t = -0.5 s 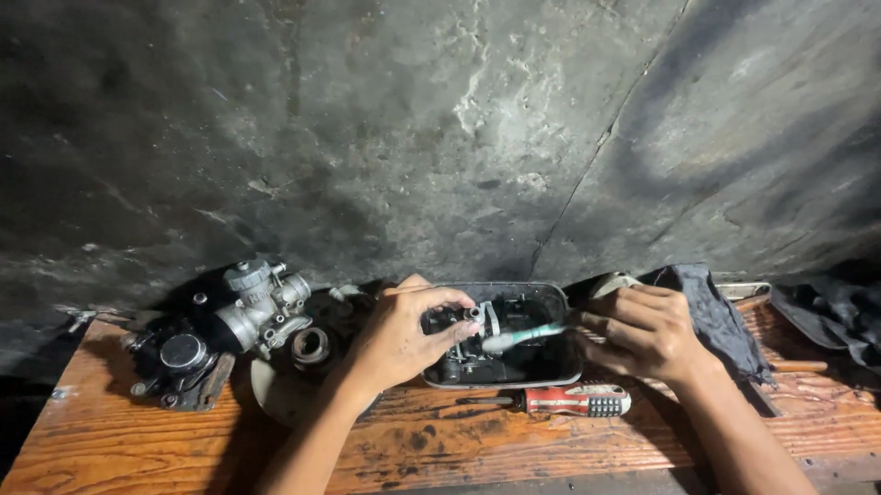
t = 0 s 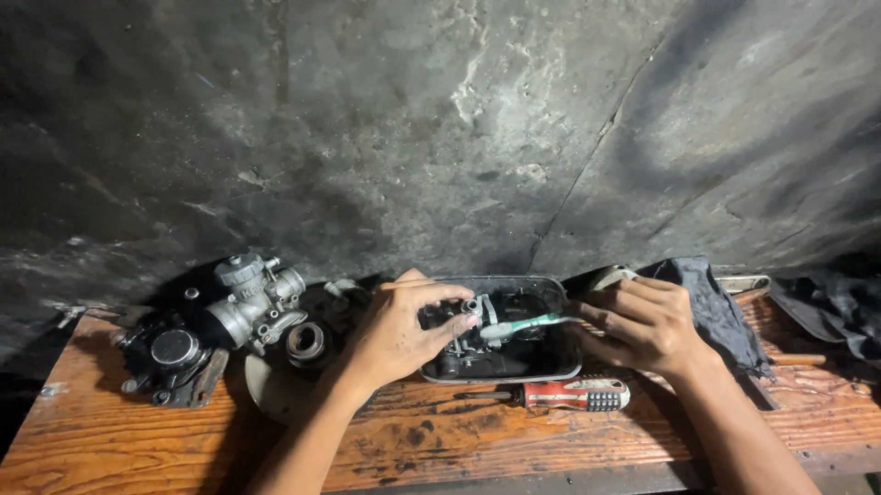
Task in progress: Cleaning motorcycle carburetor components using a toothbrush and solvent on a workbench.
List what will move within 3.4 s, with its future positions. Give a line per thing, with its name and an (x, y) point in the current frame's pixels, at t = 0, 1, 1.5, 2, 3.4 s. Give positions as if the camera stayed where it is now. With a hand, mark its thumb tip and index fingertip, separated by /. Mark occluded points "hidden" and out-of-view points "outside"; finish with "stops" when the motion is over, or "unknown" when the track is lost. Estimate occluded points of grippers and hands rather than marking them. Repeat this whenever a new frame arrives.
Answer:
green and white toothbrush: (529, 325) (514, 343) (498, 332) (495, 348) (488, 350)
right hand: (570, 323)/(574, 314) (563, 342)/(565, 330) (542, 335)/(541, 320) (542, 372)/(535, 345) (513, 386)/(502, 356)

